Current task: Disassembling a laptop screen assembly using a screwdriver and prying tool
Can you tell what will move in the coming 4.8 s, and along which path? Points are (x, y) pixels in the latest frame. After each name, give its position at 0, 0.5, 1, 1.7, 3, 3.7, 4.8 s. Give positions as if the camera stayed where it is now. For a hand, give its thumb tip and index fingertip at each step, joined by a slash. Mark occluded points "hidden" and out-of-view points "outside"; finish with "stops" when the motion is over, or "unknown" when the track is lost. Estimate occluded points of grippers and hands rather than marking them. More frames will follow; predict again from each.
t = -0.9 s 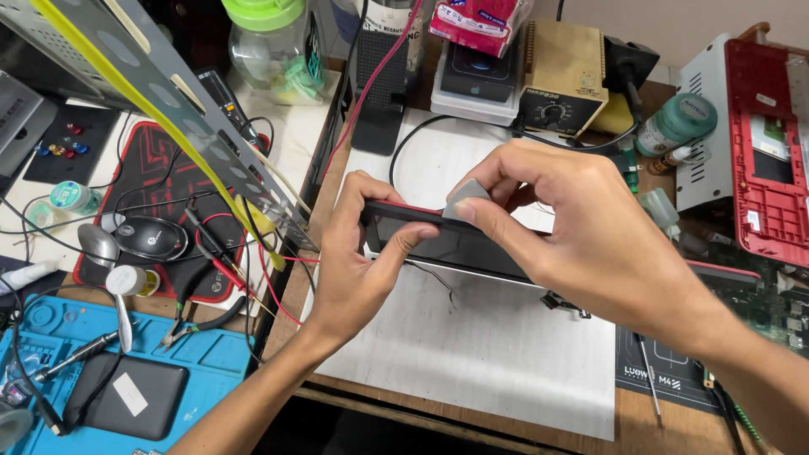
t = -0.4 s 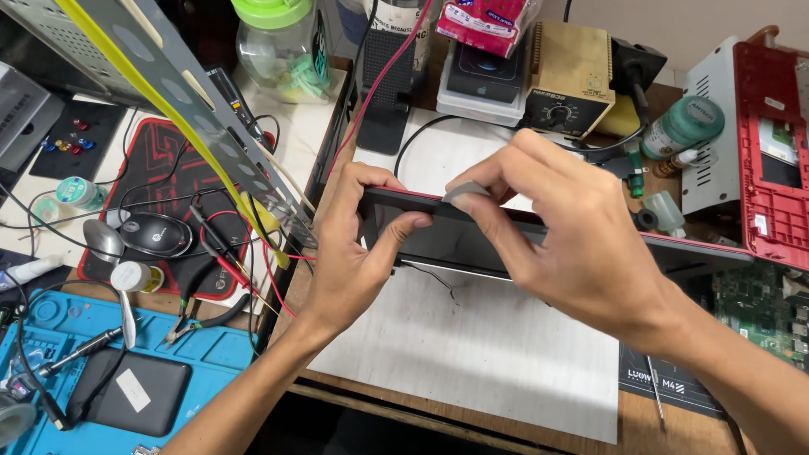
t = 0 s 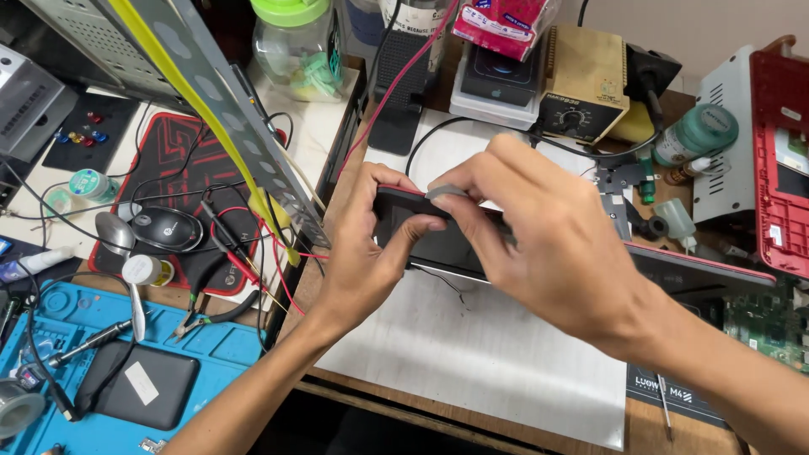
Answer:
red laptop screen assembly: (554, 253) (546, 261) (532, 256) (505, 289) (535, 195) (497, 210) (498, 201)
gray plastic prying pick: (446, 192) (418, 175) (488, 99) (624, 209) (711, 225) hidden (623, 275)
left hand: (440, 211)/(414, 196) (423, 231)/(410, 231) (438, 169)/(430, 175) (577, 181)/(516, 189) (652, 194)/(627, 206) (557, 253)/(560, 253) (567, 243)/(575, 237)
right hand: (444, 197)/(445, 191) (418, 186)/(420, 191) (486, 103)/(483, 102) (622, 211)/(622, 210) (699, 220)/(713, 214) (628, 273)/(622, 279) (628, 266)/(624, 260)

